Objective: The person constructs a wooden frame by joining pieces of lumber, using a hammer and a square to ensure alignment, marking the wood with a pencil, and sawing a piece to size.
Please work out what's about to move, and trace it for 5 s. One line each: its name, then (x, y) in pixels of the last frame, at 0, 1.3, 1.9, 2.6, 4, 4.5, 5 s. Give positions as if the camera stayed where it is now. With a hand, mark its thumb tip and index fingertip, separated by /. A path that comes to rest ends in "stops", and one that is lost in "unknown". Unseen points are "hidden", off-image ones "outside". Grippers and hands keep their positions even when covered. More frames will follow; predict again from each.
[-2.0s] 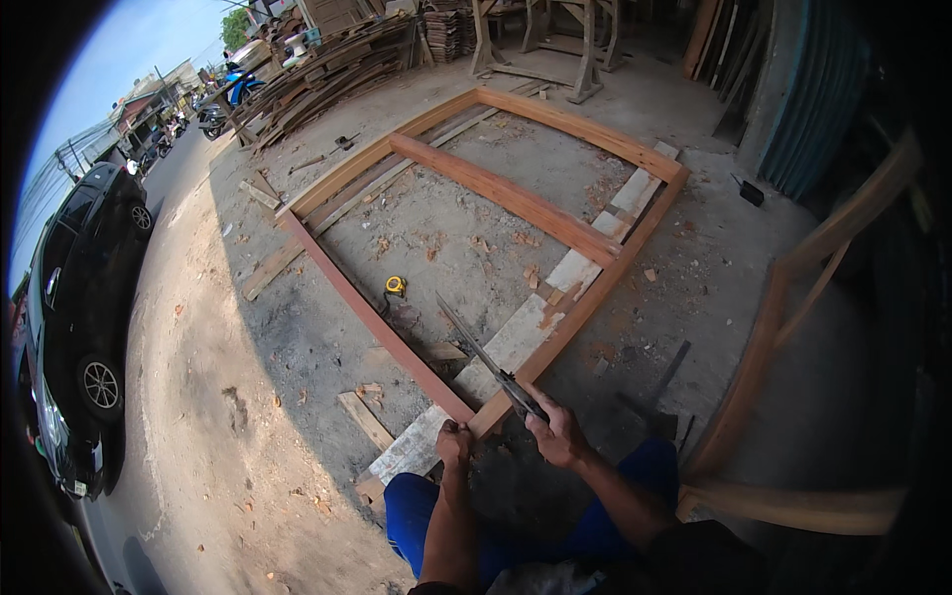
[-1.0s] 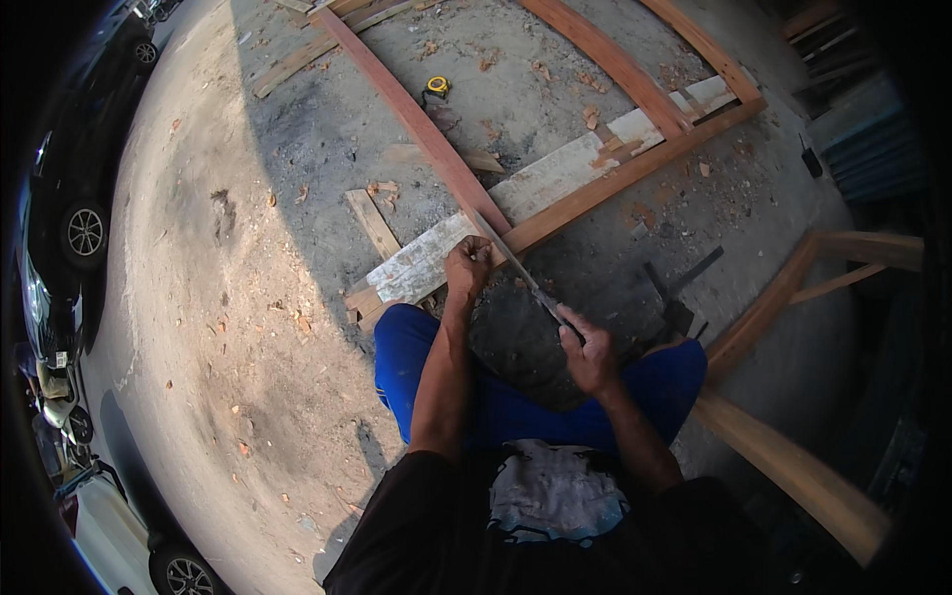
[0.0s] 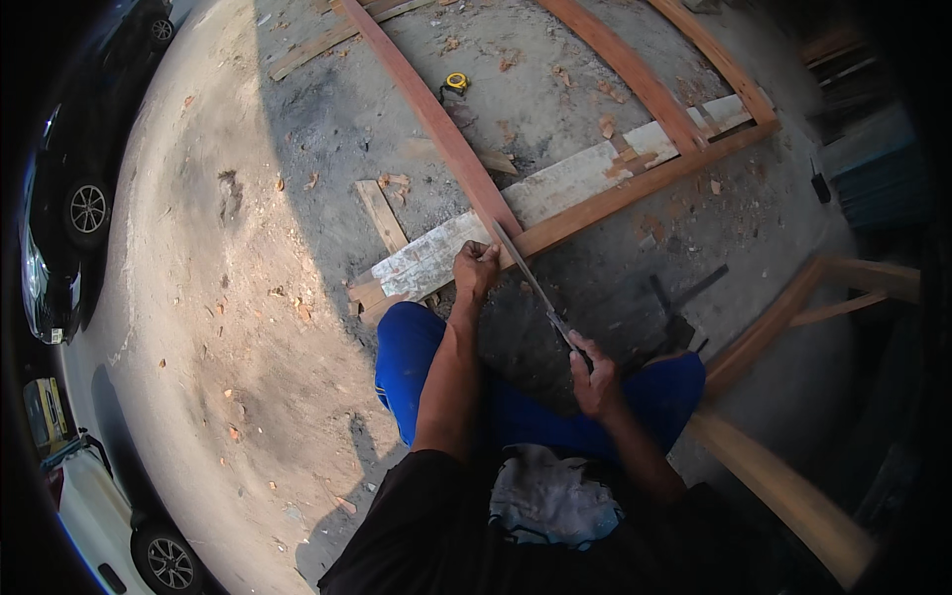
hand saw with black handle: (541, 295) (536, 292) (532, 260) (535, 288) (535, 296) (522, 260) (520, 245)
right hand: (571, 344)/(568, 326) (565, 338)/(562, 320) (546, 301)/(546, 285) (560, 333)/(558, 316) (563, 344)/(563, 325) (551, 302)/(551, 285) (544, 299)/(545, 281)

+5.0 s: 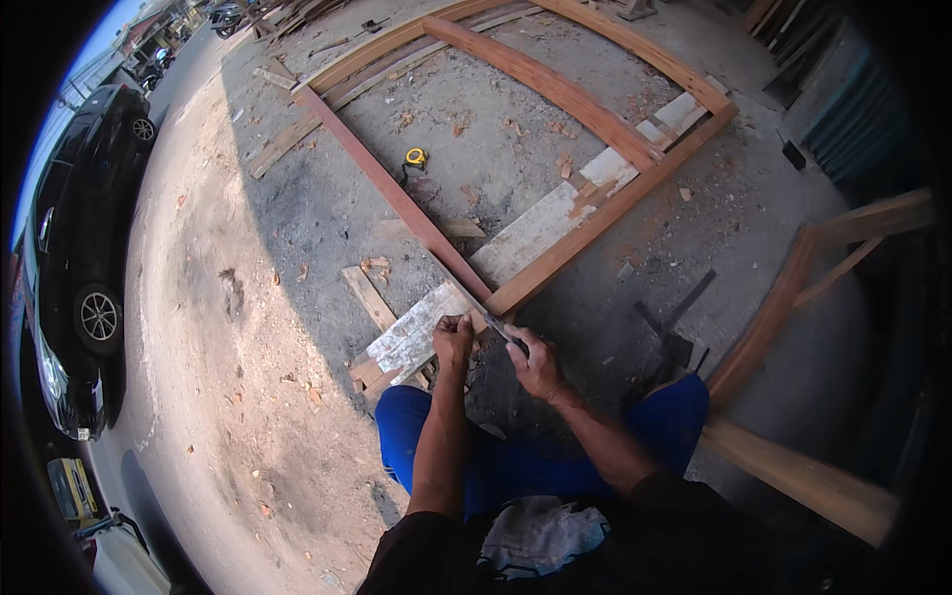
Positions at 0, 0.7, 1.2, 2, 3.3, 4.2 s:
hand saw with black handle: (479, 309) (531, 343) (524, 266) (574, 293) (496, 329) (505, 351)
left hand: (463, 315)/(462, 323) (456, 315)/(457, 323) (442, 266)/(458, 260) (518, 221)/(569, 208) (463, 316)/(461, 314) (458, 322)/(454, 319)
right hand: (512, 354)/(510, 337) (572, 388)/(566, 364) (604, 340)/(579, 319) (627, 374)/(604, 375) (536, 379)/(533, 358) (540, 393)/(536, 374)

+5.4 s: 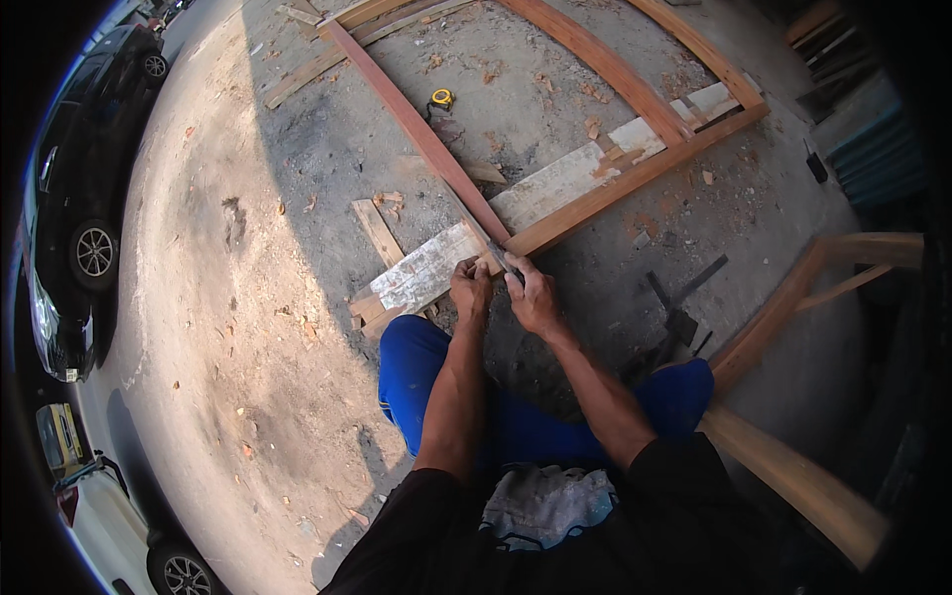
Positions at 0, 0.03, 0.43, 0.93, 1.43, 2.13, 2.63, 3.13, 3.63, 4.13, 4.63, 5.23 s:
hand saw with black handle: (486, 241) (495, 249) (496, 245) (492, 255) (509, 285) (496, 243) (499, 244) (493, 241) (503, 266) (511, 292) (538, 321) (514, 285)
right hand: (519, 280)/(519, 264) (520, 285)/(520, 268) (521, 282)/(523, 265) (520, 296)/(518, 278) (542, 334)/(541, 315) (520, 283)/(520, 267) (523, 280)/(522, 263) (518, 282)/(519, 267) (530, 310)/(530, 291) (544, 340)/(542, 320) (567, 368)/(565, 348) (547, 338)/(547, 319)

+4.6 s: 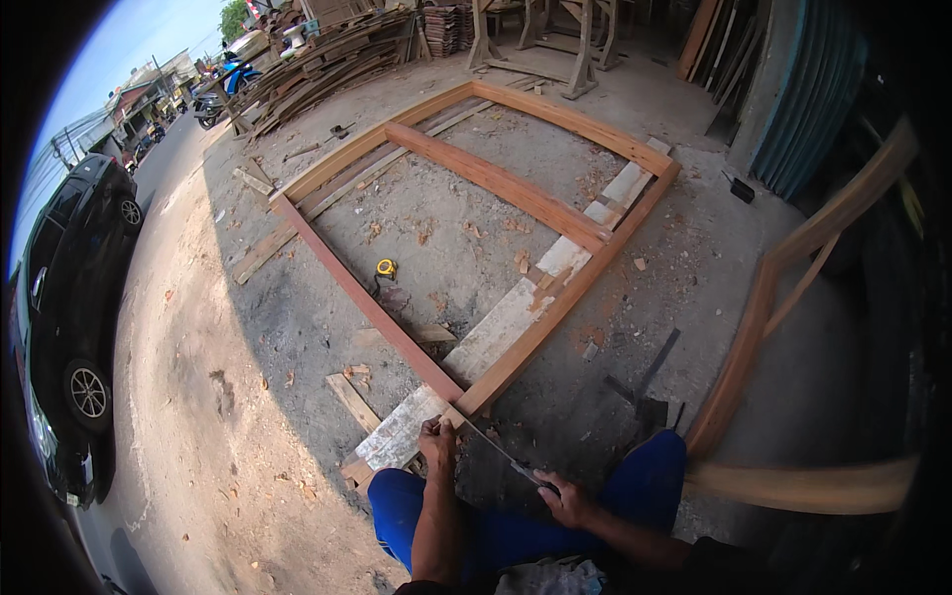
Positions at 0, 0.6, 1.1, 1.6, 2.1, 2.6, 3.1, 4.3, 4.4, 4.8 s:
hand saw with black handle: (506, 455) (481, 428) (476, 422) (473, 423) (527, 376) (477, 423) (476, 418) (480, 429) (498, 439) (599, 354)
left hand: (447, 420)/(443, 418) (447, 414)/(445, 414) (448, 415)/(445, 414) (444, 418)/(440, 417) (451, 411)/(446, 412) (447, 411)/(445, 412) (450, 414)/(446, 414) (450, 416)/(449, 419) (444, 412)/(442, 414) (449, 396)/(436, 402)
right hand: (542, 488)/(536, 472) (518, 467)/(515, 451) (511, 460)/(507, 444) (506, 459)/(502, 442) (561, 432)/(561, 413) (510, 459)/(507, 440) (511, 460)/(508, 444) (508, 455)/(504, 439) (535, 471)/(531, 453) (579, 405)/(587, 381)

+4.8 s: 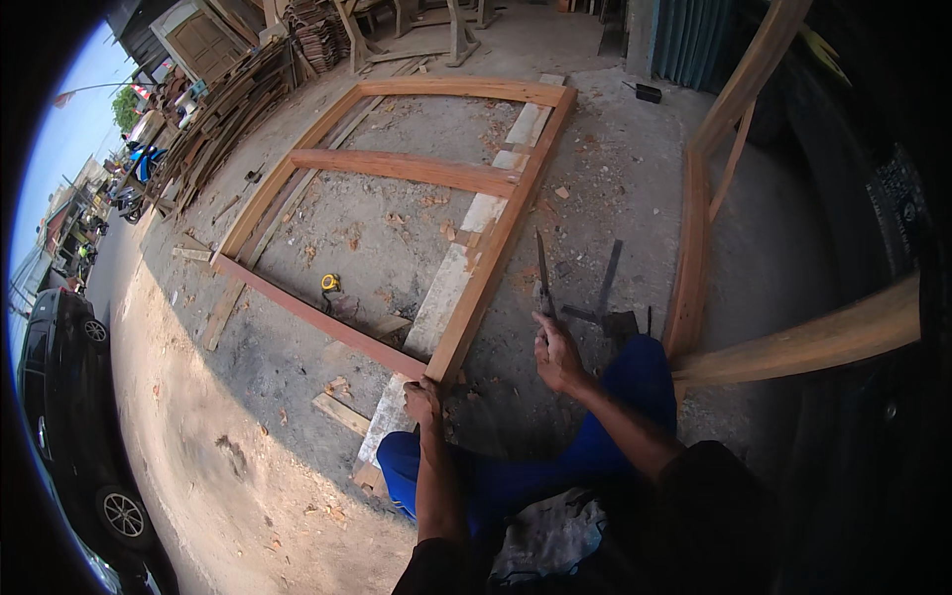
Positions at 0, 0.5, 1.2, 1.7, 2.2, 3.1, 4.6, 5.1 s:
hammer with flat dark head: (620, 327) (620, 332) (621, 338) (632, 344) (637, 376) (607, 438) (347, 469) (347, 442)
chisel with pale mushroomed handle end: hidden hidden hidden hidden hidden hidden (355, 449) (370, 421)
left hand: (424, 376)/(415, 386) (413, 380)/(411, 389) (417, 385)/(413, 393) (460, 320)/(432, 309) (494, 302)/(471, 294) (488, 310)/(461, 300) (471, 339)/(490, 314) (355, 444)/(358, 452)
right hand: (538, 339)/(538, 314) (584, 302)/(591, 295) (603, 370)/(615, 357) (608, 370)/(615, 359) (607, 388)/(611, 378) (593, 416)/(600, 420) (367, 493)/(372, 491) (367, 456)/(371, 451)

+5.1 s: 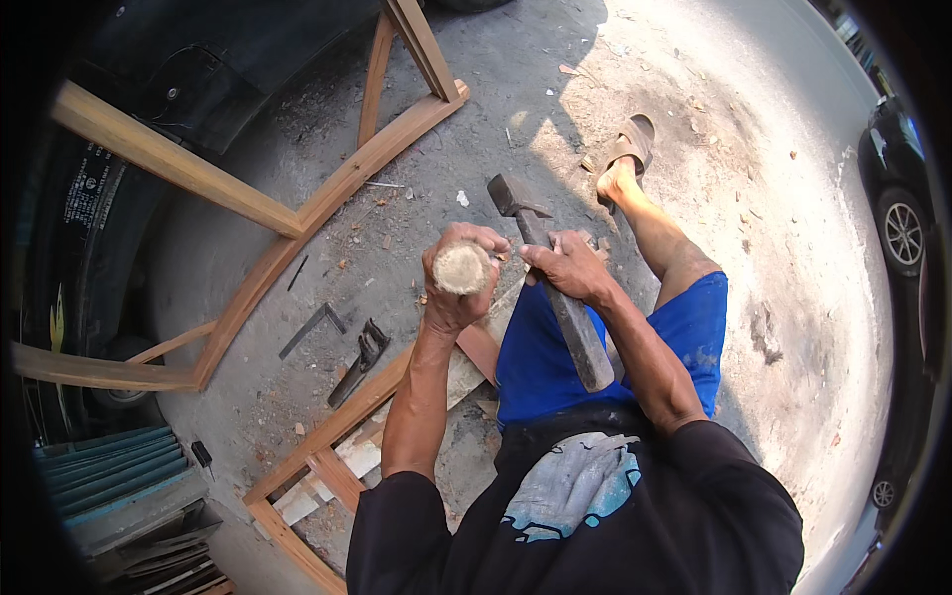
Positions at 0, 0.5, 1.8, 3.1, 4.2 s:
hammer with flat dark head: (552, 283) (662, 213) (621, 220) (674, 222) (621, 280)
chisel with pale mushroomed handle end: (463, 277) (493, 233) (511, 249) (496, 251) (445, 253)
left hand: (497, 259)/(492, 247) (515, 214)/(509, 218) (539, 237)/(532, 227) (522, 232)/(512, 230) (471, 248)/(457, 244)
right hand: (524, 255)/(532, 265) (641, 198)/(644, 192) (600, 202)/(606, 210) (659, 197)/(664, 200) (597, 263)/(600, 267)

